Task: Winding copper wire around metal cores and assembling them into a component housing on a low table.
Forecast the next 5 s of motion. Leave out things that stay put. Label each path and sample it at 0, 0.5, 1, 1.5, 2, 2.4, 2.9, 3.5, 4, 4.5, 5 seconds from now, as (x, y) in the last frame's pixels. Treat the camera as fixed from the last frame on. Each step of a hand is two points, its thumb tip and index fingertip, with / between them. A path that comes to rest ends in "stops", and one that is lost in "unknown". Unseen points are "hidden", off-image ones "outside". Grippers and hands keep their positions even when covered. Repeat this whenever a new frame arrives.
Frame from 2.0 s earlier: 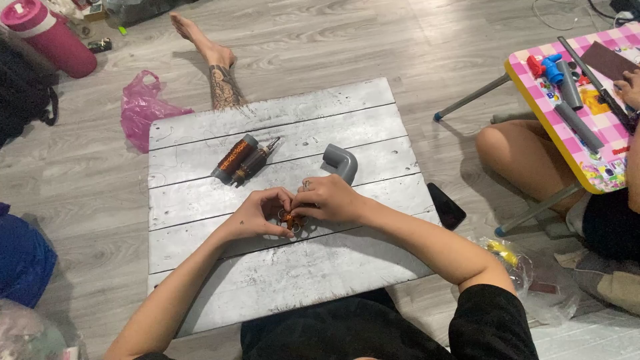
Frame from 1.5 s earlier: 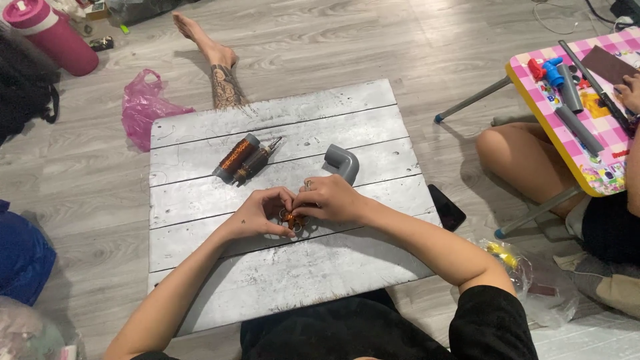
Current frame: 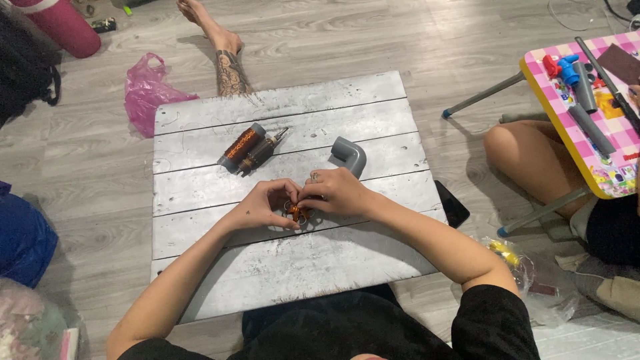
small round copper-wound motor core: (297, 212) (296, 210) (292, 205) (287, 195) (288, 189) (291, 190) (293, 192) stops
left hand: (299, 230)/(294, 204) (297, 227)/(294, 202) (289, 224)/(295, 191) (280, 211)/(291, 174) (281, 199)/(298, 169) (288, 205)/(299, 178) (293, 204)/(301, 178) (295, 207)/(301, 180) (297, 214)/(302, 182) stops
right hand: (301, 204)/(306, 199) (305, 200)/(305, 198) (302, 192)/(302, 192) (302, 182)/(300, 181) (303, 184)/(304, 180) (304, 185)/(306, 182) (305, 187)/(307, 185) stops

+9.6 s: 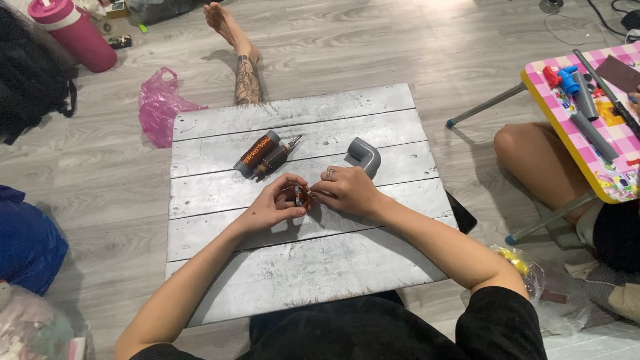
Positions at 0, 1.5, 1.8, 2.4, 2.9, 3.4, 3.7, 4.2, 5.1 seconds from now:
right hand: (313, 191)/(317, 190) (312, 195)/(315, 188) (348, 268)/(333, 282) (315, 187)/(307, 164) (316, 198)/(323, 196) stops

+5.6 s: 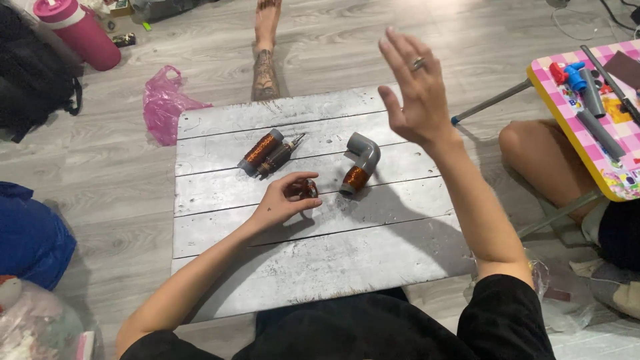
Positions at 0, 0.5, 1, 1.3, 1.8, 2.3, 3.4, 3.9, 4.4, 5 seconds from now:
grey pipe elbow wrapped with copper wire: (365, 160) (365, 160) (365, 160) (365, 160) (365, 160) (365, 160) (352, 153) stops
left hand: (318, 205)/(319, 178) (319, 203)/(316, 171) (320, 204)/(317, 172) (318, 205)/(320, 176) (319, 203)/(316, 171) (313, 201)/(311, 170) stops
right hand: (376, 85)/(376, 44) (368, 115)/(369, 97) (375, 87)/(375, 67) (369, 16)/outside (322, 183)/(322, 178) (317, 194)/(328, 193) (319, 193)/(330, 194) stops

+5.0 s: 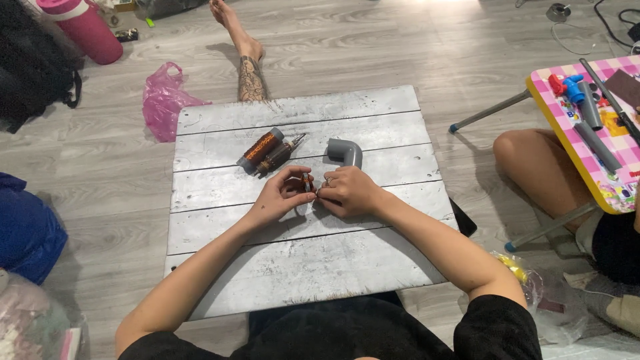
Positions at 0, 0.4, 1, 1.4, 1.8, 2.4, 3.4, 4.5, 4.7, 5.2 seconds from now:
small round copper-wound motor core: (304, 183) (305, 184) (305, 184) (305, 183) (302, 181) (300, 182) (303, 181) (303, 220) (303, 223) (304, 216)
grey pipe elbow wrapped with copper wire: (351, 154) (351, 154) (352, 155) (351, 156) (352, 156) (350, 156) (356, 148) (347, 166) (343, 169) (341, 167)
left hand: (314, 198)/(310, 172) (316, 200)/(310, 173) (315, 199)/(310, 172) (316, 199)/(309, 172) (314, 194)/(304, 168) (316, 193)/(299, 168) (314, 192)/(308, 164) (301, 236)/(311, 215) (299, 239)/(308, 219) (299, 230)/(309, 211)
right hand: (320, 198)/(334, 200) (320, 198)/(332, 199) (321, 200)/(332, 200) (321, 200)/(332, 200) (322, 200)/(330, 200) (321, 201)/(329, 200) (322, 192)/(332, 193) (317, 218)/(323, 212) (313, 219)/(323, 216) (319, 205)/(312, 203)

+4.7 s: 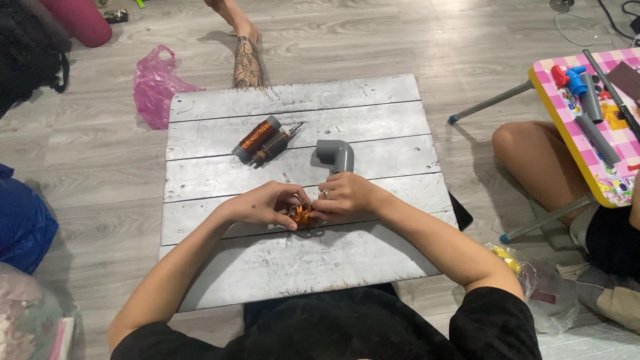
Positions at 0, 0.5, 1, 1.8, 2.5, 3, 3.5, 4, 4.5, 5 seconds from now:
small round copper-wound motor core: (301, 214) (302, 207) (300, 198) (294, 168) (291, 171) (295, 175) (304, 184) (302, 185) (303, 190) (302, 191)
grey pipe elbow wrapped with copper wire: (343, 159) (341, 157) (350, 154) (377, 188) (382, 192) (384, 192) (373, 162) (360, 161) (352, 160) (349, 162)
left hand: (297, 230)/(306, 210) (297, 221)/(308, 201) (296, 212)/(305, 188) (299, 185)/(290, 158) (304, 178)/(282, 171) (306, 186)/(295, 160) (306, 199)/(316, 173) (310, 199)/(315, 172) (309, 203)/(317, 183) (309, 203)/(315, 191)
right hand: (311, 211)/(322, 207) (317, 196)/(311, 194) (309, 187)/(311, 186) (317, 186)/(313, 181) (318, 191)/(318, 184) (323, 186)/(323, 181) (317, 184)/(318, 182) (312, 185)/(316, 187) (313, 185)/(318, 190) (309, 188)/(313, 191)

